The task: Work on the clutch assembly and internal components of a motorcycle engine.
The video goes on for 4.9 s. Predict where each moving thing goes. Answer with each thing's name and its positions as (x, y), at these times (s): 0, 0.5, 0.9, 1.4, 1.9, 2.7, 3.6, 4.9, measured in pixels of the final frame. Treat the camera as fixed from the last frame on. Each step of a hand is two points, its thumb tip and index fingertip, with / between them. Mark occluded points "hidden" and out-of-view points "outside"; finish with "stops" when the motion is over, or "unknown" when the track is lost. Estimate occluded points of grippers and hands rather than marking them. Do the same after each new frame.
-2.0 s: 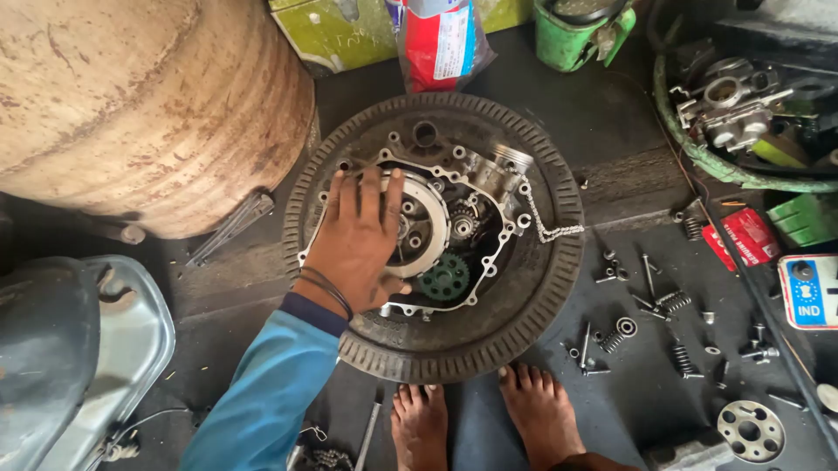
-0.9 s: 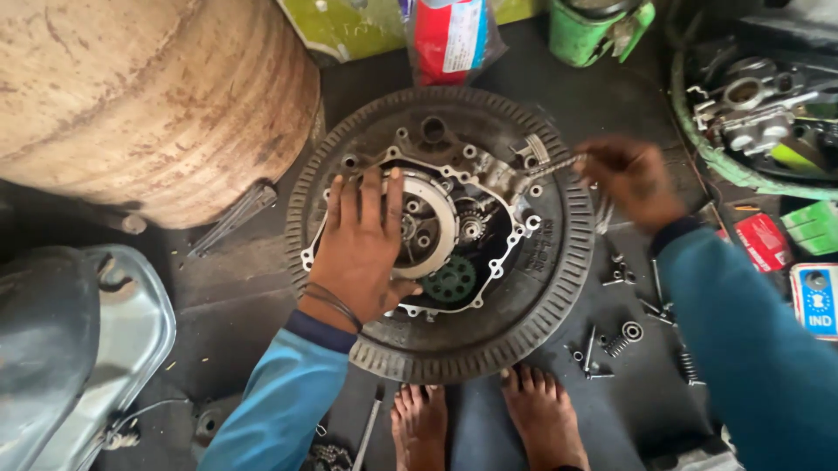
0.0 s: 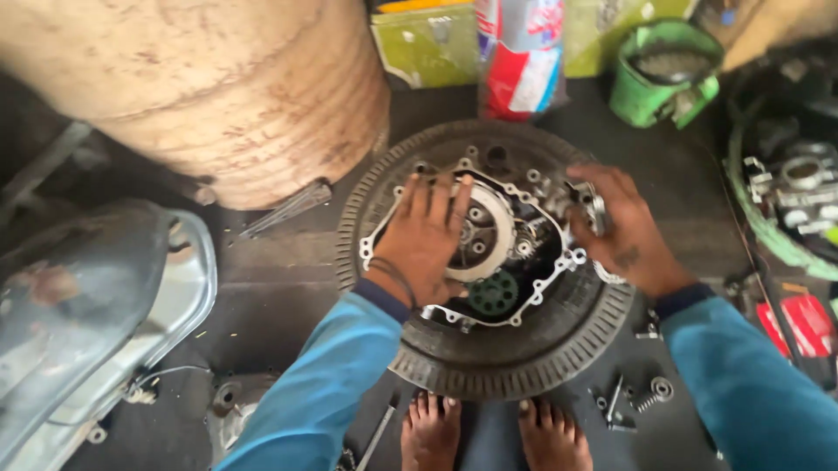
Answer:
metal timing chain: (602, 266) (599, 270) (597, 273) (597, 246) (598, 206) (591, 244) stops
left hand: (460, 293)/(462, 176) (454, 294)/(460, 176) (488, 285)/(458, 177) (485, 284)/(462, 181) (490, 289)/(468, 191) (532, 320)/(509, 287) (530, 329)/(513, 289) (528, 329)/(513, 289)
right hand: (571, 215)/(573, 170) (547, 245)/(560, 181) (624, 226)/(621, 221) (584, 246)/(604, 227) (622, 201)/(621, 192) (535, 292)/(536, 287) (531, 294)/(549, 293) (529, 303)/(535, 297)

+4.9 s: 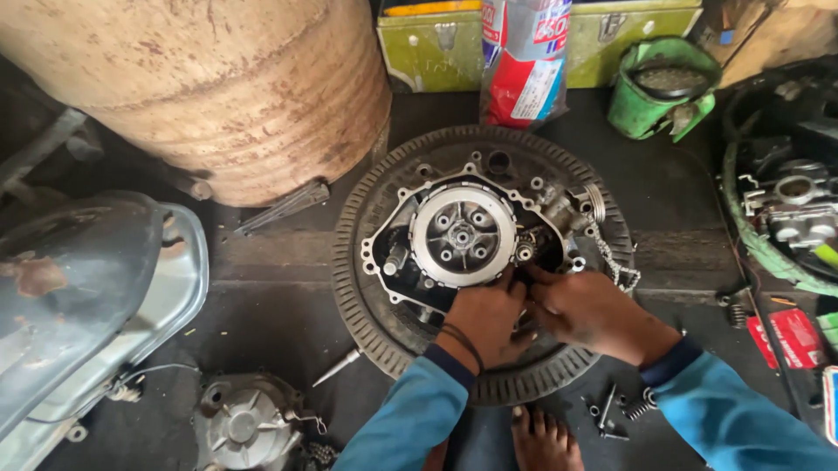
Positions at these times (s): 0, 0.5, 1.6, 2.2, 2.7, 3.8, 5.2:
metal timing chain: (610, 259) (610, 259) (585, 228) (593, 213) (614, 213) (606, 261) (606, 261)
left hand: (529, 335)/(515, 295) (520, 337)/(510, 300) (559, 317)/(524, 318) (534, 308)/(519, 309) (534, 306)/(520, 308) (484, 450)/(482, 429) (430, 428)/(428, 415)
right hand: (531, 309)/(537, 304) (533, 309)/(550, 299) (574, 249)/(582, 237) (607, 215)/(619, 218) (639, 214)/(657, 218) (698, 299)/(707, 306) (541, 424)/(538, 416)

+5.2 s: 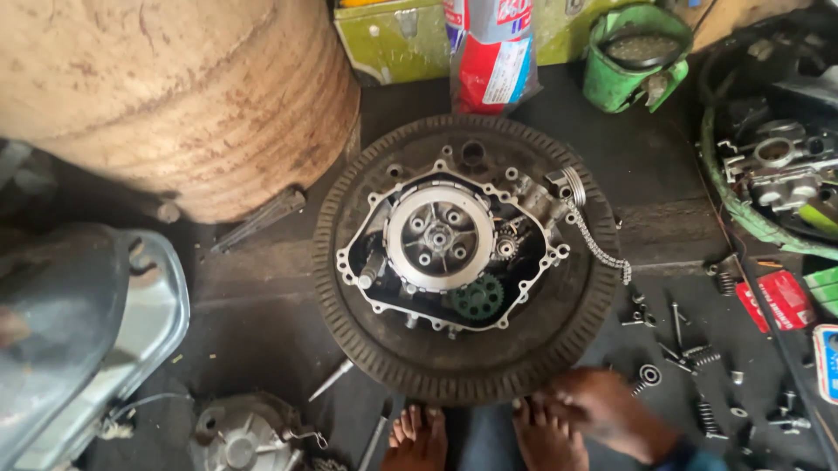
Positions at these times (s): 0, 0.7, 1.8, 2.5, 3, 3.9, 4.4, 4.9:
round silver clutch assembly: (439, 238) (439, 238) (439, 238) (446, 224) (443, 226) (445, 227) (447, 227) (460, 224)
small metal tool: hidden hidden hidden hidden hidden (450, 183) (433, 184) (508, 265)
left hand: (437, 416)/(435, 404) (444, 463)/(436, 406) unknown
right hand: (546, 404)/(542, 397) (573, 197)/(559, 178) (606, 232)/(616, 225) (458, 150)/(455, 146) (443, 153)/(447, 163) (421, 158)/(439, 166) (400, 173)/(420, 174) (648, 200)/(648, 198)

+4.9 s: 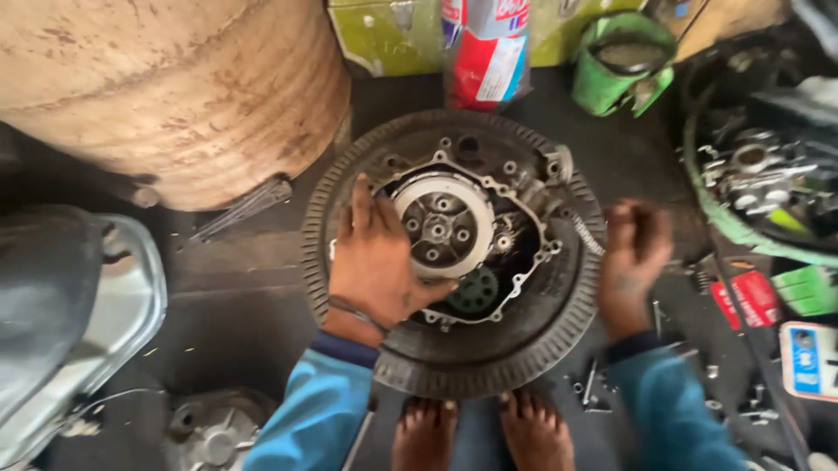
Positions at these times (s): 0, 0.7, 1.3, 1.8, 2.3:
round silver clutch assembly: (440, 228) (424, 228) (419, 212) stops
small metal tool: (486, 269) (557, 352) (553, 430) (580, 446) (607, 463)
left hand: (447, 287)/(376, 200) (437, 290)/(369, 190) (420, 365)/(395, 316) (368, 453)/(340, 433) outside/(330, 459)
right hand: (619, 210)/(619, 208) (544, 353)/(537, 332) (540, 421)/(528, 400) unknown

